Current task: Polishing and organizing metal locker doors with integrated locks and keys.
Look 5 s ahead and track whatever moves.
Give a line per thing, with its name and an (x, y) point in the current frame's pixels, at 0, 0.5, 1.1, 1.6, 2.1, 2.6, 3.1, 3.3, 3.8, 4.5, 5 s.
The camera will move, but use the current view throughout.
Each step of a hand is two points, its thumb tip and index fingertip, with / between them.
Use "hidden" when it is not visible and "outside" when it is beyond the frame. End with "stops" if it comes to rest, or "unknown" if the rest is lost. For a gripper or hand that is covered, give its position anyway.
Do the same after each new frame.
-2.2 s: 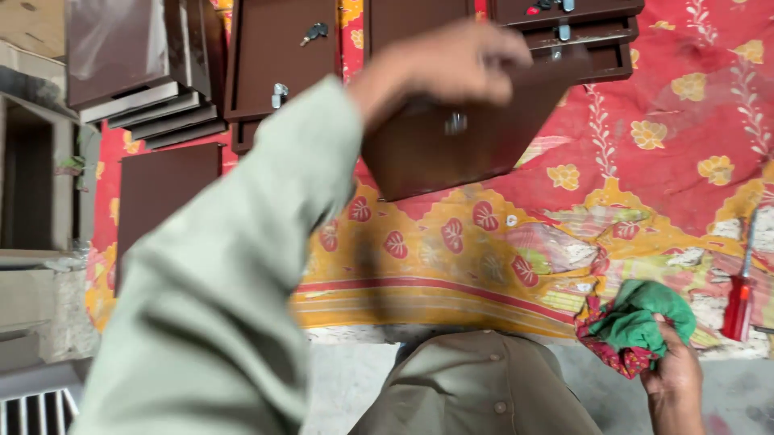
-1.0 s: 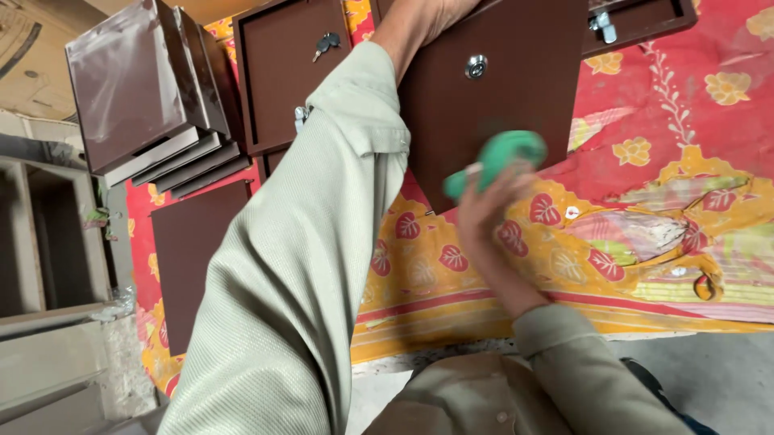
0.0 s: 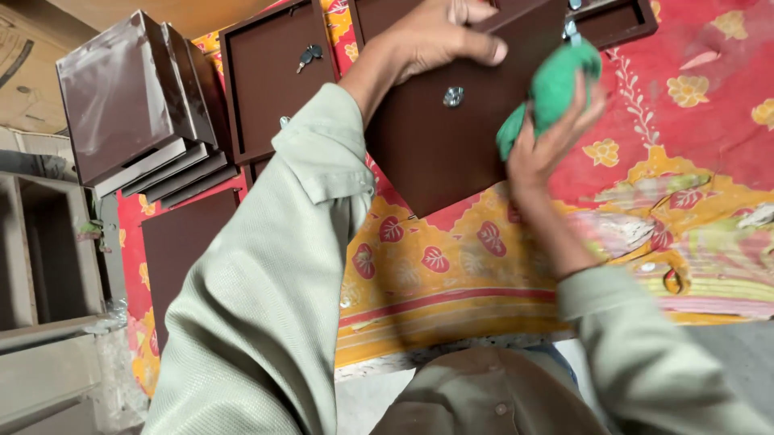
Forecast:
brown metal locker door with lock: (460, 115) (475, 193) (483, 229) (524, 232) (447, 54) (448, 56) (443, 65) stops
brown metal locker door with lock: (276, 73) (276, 73) (276, 73) (276, 73) (276, 73) (276, 73) (276, 73) (202, 54) (218, 93) (441, 202) (467, 222)
green and red polishing cloth: (554, 91) (665, 207) (641, 209) (641, 209) (641, 209) (641, 209) (641, 209) (641, 209) (641, 209) (641, 209) (641, 197)
key bunch with red-marked head: hidden hidden (504, 302) (538, 316) (474, 100) (475, 82) (458, 78) stops
black-headed key bunch: (310, 56) (310, 56) (310, 56) (310, 56) (310, 56) (310, 56) (310, 56) (310, 56) (279, 71) (464, 181) (483, 225)
left hand: (501, 47)/(512, 34) (506, 268)/(539, 222) (461, 289)/(449, 277) (447, 288)/(430, 272) (388, 98)/(376, 95) (399, 85)/(385, 77) (325, 106)/(321, 97) (247, 131)/(238, 125) (254, 121)/(254, 124) (416, 242)/(396, 226) (425, 264)/(409, 245)
right hand: (516, 128)/(542, 95) (658, 198)/(663, 183) (531, 280)/(555, 254) (571, 269)/(588, 254) (503, 56)/(516, 51) (506, 48)/(506, 21) (466, 58)/(468, 40) (368, 105)/(370, 88) (345, 89)/(346, 71) (532, 210)/(533, 175) (603, 207)/(641, 165)

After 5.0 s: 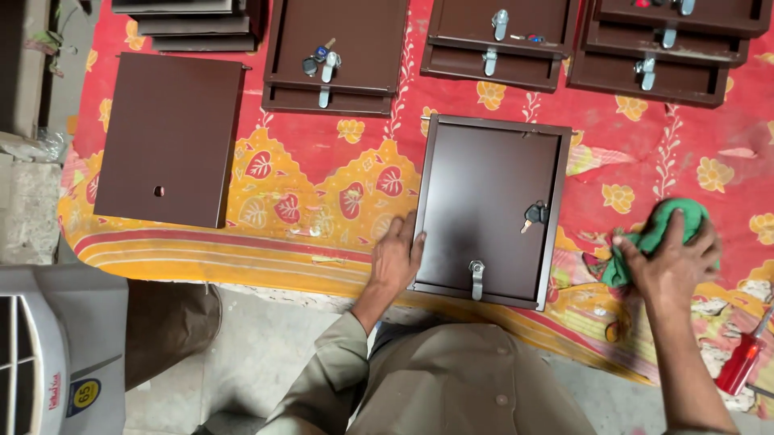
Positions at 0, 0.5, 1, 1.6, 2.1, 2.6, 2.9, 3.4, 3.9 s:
green and red polishing cloth: (656, 239) (453, 225) (448, 211) (546, 143) (618, 170) (650, 72) (650, 178) (599, 285) (652, 291)
black-headed key bunch: (535, 215) (535, 215) (535, 215) (535, 215) (535, 215) (535, 215) (535, 215) (535, 215) (488, 219)
left hand: (423, 233)/(411, 207) (421, 250)/(417, 211) (416, 254)/(415, 217) (423, 253)/(420, 215) (436, 253)/(436, 214) (429, 248)/(423, 213) (469, 288)/(476, 244) (507, 299)/(515, 262) (478, 226)/(485, 209)
right hand: (618, 237)/(675, 211) (467, 261)/(441, 234) (458, 237)/(433, 212) (536, 160)/(539, 124) (616, 153)/(618, 137) (688, 82)/(671, 62) (647, 169)/(640, 168) (611, 265)/(604, 249) (702, 278)/(684, 268)

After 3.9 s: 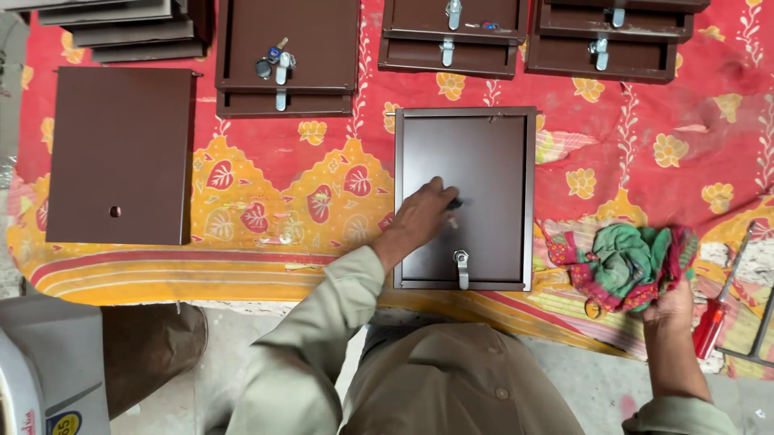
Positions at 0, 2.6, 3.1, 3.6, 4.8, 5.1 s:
brown metal locker door with lock: (464, 198) hidden (487, 153) (454, 190) outside outside
green and red polishing cloth: (626, 263) (598, 52) (640, 180) (620, 161) stops
black-headed key bunch: (452, 207) hidden hidden hidden outside outside
right hand: (672, 245)/(655, 238) (571, 88)/(620, 35) (647, 188)/(709, 162) (507, 232)/(525, 206) outside outside

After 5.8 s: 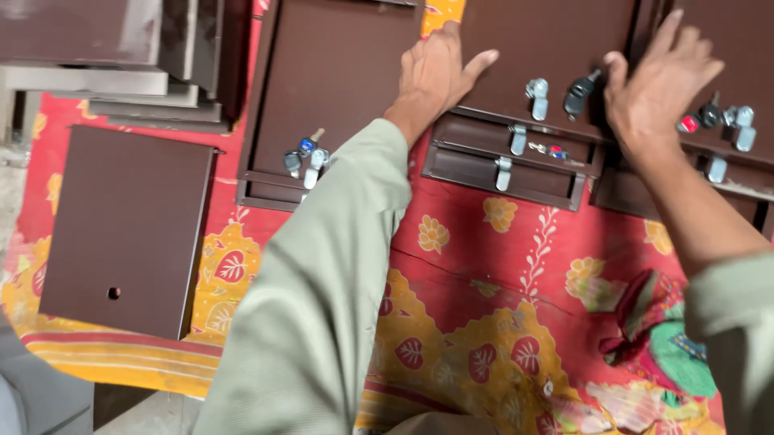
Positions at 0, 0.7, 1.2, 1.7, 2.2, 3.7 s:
brown metal locker door with lock: (329, 85) (346, 91) (349, 153) (482, 335) (486, 342) (486, 342)
green and red polishing cloth: (663, 338) (663, 338) (663, 338) (663, 338) (663, 338) (543, 219)
key bunch with blue-marked head: (300, 153) (292, 147) (281, 234) (437, 399) (449, 398) hidden
left hand: (482, 50)/(450, 20) (249, 97)/(247, 96) (238, 201)/(221, 203) (406, 349)/(391, 349) (443, 414)/(434, 393) outside/(461, 405)
right hand: (625, 67)/(673, 30) (360, 127)/(383, 108) (390, 201)/(396, 158) (538, 386)/(560, 362) (626, 380)/(688, 368) (578, 217)/(576, 207)

